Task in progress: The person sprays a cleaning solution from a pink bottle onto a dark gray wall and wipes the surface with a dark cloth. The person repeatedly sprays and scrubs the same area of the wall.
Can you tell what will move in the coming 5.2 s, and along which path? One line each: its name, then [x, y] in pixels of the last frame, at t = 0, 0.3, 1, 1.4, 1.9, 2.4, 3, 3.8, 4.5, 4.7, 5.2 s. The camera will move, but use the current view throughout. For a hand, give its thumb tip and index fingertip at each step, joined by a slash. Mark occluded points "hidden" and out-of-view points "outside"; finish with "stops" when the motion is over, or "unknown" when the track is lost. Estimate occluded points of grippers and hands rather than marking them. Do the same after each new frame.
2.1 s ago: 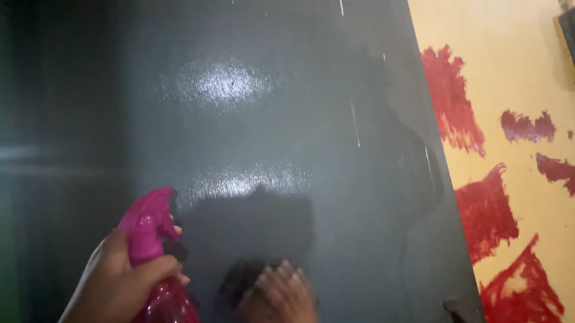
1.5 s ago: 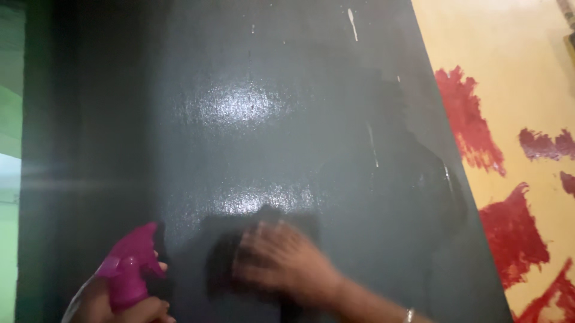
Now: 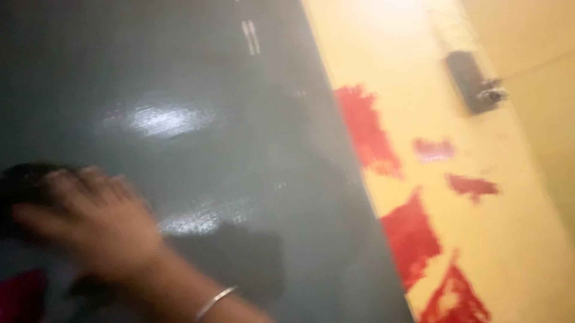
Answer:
pink spray bottle: [20, 303] [124, 249] [163, 243] [149, 242] [130, 241] [92, 281] [114, 308] [68, 247] [235, 241] [258, 247] [305, 273]
dark checked cloth: [40, 202] [149, 182] [181, 174] [201, 178] [178, 180] [163, 183] [134, 182] [140, 202] [288, 217] [327, 136] [357, 158]
left hand: [153, 293]/[136, 250] [212, 243]/[193, 210] [209, 227]/[191, 201] [232, 208]/[213, 187] [192, 243]/[180, 217] [120, 278]/[118, 251] [128, 279]/[124, 253] [117, 219]/[120, 203] [253, 215]/[245, 203] [270, 220]/[260, 209] [311, 239]/[291, 220]
right hand: [69, 252]/[26, 215] [131, 213]/[118, 196] [176, 195]/[162, 183] [175, 209]/[170, 192] [185, 198]/[162, 182] [185, 196]/[142, 182] [158, 201]/[116, 181] [138, 194]/[107, 171] [308, 229]/[285, 227] [345, 149]/[323, 135] [369, 177]/[356, 155]

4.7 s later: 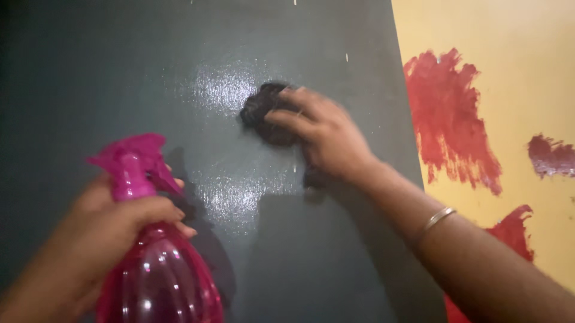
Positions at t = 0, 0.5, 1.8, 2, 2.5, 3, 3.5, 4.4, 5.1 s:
pink spray bottle: [151, 240] [216, 278] [228, 286] [227, 286] [226, 284] [208, 274] [205, 262] [221, 261] [193, 271]
dark checked cloth: [280, 117] [314, 147] [263, 125] [262, 125] [261, 124] [273, 176] [273, 153] [232, 86] [287, 76]
left hand: [171, 211]/[170, 195] [232, 239]/[220, 212] [248, 238]/[222, 214] [243, 239]/[222, 216] [241, 238]/[221, 212] [225, 228]/[210, 199] [220, 218]/[208, 177] [235, 235]/[230, 218] [208, 243]/[206, 223]
right hand: [304, 135]/[273, 114] [329, 173]/[310, 144] [276, 154]/[253, 121] [275, 156]/[253, 121] [276, 155]/[252, 121] [284, 203]/[265, 179] [296, 182]/[268, 153] [253, 114]/[226, 80] [294, 99]/[281, 57]

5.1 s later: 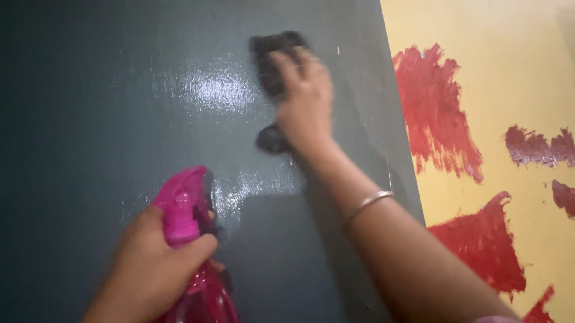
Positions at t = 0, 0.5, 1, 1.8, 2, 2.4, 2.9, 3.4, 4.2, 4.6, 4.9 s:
pink spray bottle: [193, 269] [163, 254] [200, 252] [199, 259] [201, 256] [209, 261] [213, 265] stops
dark checked cloth: [281, 70] [277, 124] [273, 182] [254, 222] [258, 188] [295, 101] [294, 109] [290, 125] [288, 135] [286, 141] [286, 142]
left hand: [208, 241]/[204, 220] [187, 220]/[185, 193] [220, 219]/[213, 198] [211, 234]/[202, 203] [212, 234]/[197, 183] [217, 233]/[200, 192] [225, 228]/[207, 209] [223, 230]/[206, 206] stops
right hand: [288, 93]/[275, 51] [175, 291]/[161, 252] [294, 203]/[265, 182] [261, 253]/[242, 225] [271, 214]/[253, 186] [308, 127]/[293, 90] [297, 138]/[290, 96] [294, 155]/[287, 113] [285, 168]/[286, 125] [286, 174]/[284, 132] [288, 176]/[284, 135]

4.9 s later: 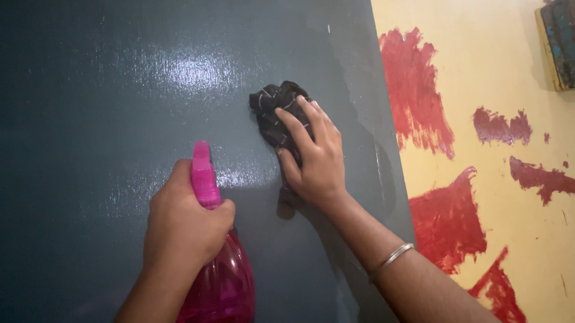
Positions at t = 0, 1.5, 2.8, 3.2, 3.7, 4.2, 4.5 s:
pink spray bottle: [216, 240] [205, 236] [270, 207] [301, 171] [325, 180] [318, 178] [317, 180]
dark checked cloth: [282, 118] [285, 122] [333, 165] [344, 56] [350, 61] [351, 72] [348, 79]
left hand: [223, 207]/[206, 182] [220, 204]/[193, 166] [281, 180]/[254, 143] [319, 132]/[300, 105] [338, 147]/[319, 118] [330, 148]/[309, 117] [330, 148]/[309, 124]
right hand: [284, 152]/[281, 110] [290, 154]/[283, 116] [344, 186]/[330, 169] [342, 86]/[344, 45] [346, 92]/[353, 53] [343, 105]/[354, 64] [344, 110]/[351, 71]

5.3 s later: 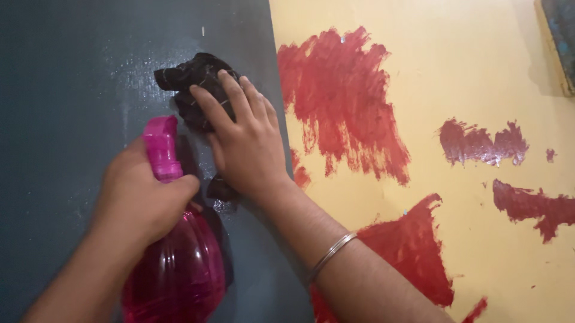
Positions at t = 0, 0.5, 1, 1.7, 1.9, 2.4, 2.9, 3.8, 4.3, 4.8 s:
left hand: [187, 181]/[176, 147] [188, 180]/[179, 150] [192, 178]/[181, 151] [189, 179]/[178, 150] [188, 180]/[178, 153] [192, 179]/[180, 148] [190, 179]/[179, 145] [194, 179]/[185, 154] stops
right hand: [213, 132]/[195, 84] [214, 132]/[195, 84] [215, 130]/[198, 80] [210, 119]/[194, 69] stops

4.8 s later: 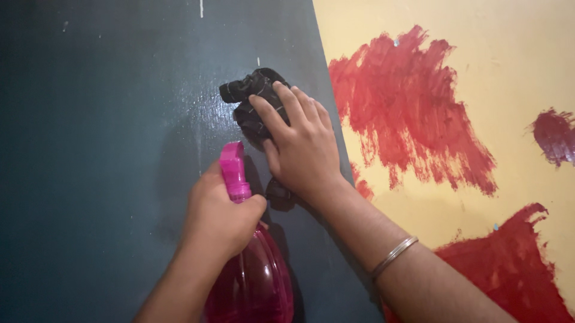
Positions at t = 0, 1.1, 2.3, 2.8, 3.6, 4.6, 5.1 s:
pink spray bottle: [246, 240] [246, 233] [234, 234] [234, 242] [230, 247] [221, 212] [188, 219]
dark checked cloth: [261, 108] [262, 106] [259, 107] [261, 107] [241, 112] [233, 88] [222, 105]
left hand: [255, 197]/[246, 174] [254, 198]/[247, 164] [251, 199]/[250, 181] [252, 193]/[243, 179] [247, 199]/[238, 177] [229, 169]/[223, 164] [205, 175]/[197, 156]
right hand: [267, 139]/[254, 94] [271, 139]/[256, 94] [269, 140]/[253, 100] [272, 141]/[255, 100] [258, 141]/[235, 102] [240, 112]/[223, 80] [236, 138]/[213, 100]

